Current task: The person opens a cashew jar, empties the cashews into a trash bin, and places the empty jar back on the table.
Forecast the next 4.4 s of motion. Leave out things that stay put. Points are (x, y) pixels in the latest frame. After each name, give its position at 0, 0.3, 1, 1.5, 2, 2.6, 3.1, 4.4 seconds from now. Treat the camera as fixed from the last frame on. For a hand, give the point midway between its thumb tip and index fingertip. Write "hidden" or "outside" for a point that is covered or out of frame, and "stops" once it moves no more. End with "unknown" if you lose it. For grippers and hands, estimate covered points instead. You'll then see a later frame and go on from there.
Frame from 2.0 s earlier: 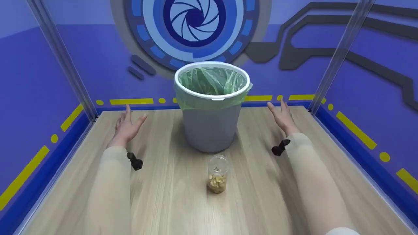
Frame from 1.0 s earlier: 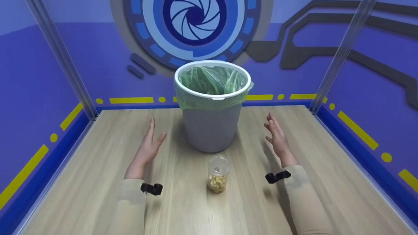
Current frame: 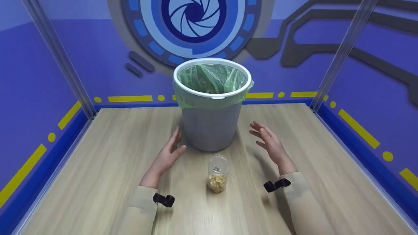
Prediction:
clear cashew jar: (217, 178) (217, 178) (217, 178) (217, 178) (217, 178) (218, 179) (212, 176) (207, 180)
left hand: (184, 139) (197, 146) (216, 163) (220, 170) (222, 175) (222, 175) (221, 172) (218, 176)
right hand: (259, 128) (251, 131) (239, 138) (229, 150) (223, 162) (220, 166) stops

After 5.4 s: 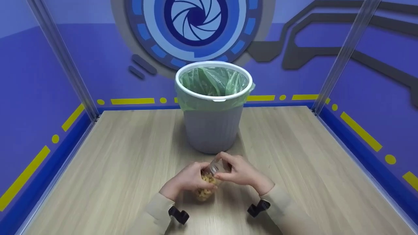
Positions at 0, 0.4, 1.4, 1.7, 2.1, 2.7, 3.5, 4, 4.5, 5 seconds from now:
clear cashew jar: (208, 183) (206, 188) (208, 179) (206, 185) (208, 175) (207, 179) (208, 176) (208, 178) (209, 176) (208, 174)
clear plastic jar lid: (220, 165) (219, 169) (219, 162) (220, 166) (217, 158) (218, 161) (216, 157) stops
left hand: (219, 183) (216, 187) (220, 177) (218, 182) (218, 171) (219, 175) (218, 171) (218, 172) (218, 169) (217, 169)
right hand: (216, 172) (215, 175) (217, 167) (217, 170) (217, 161) (216, 164) (217, 159) stops

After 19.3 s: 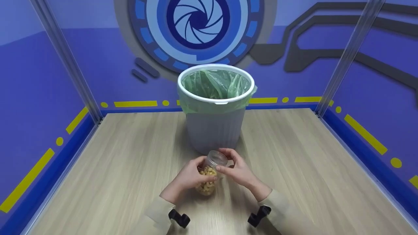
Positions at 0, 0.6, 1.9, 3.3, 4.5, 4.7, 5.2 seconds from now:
clear plastic jar lid: (217, 159) (217, 158) (218, 158) (227, 152) (257, 147) (260, 148) (263, 153)
right hand: (220, 161) (221, 160) (220, 161) (229, 155) (259, 150) (262, 151) (265, 154)

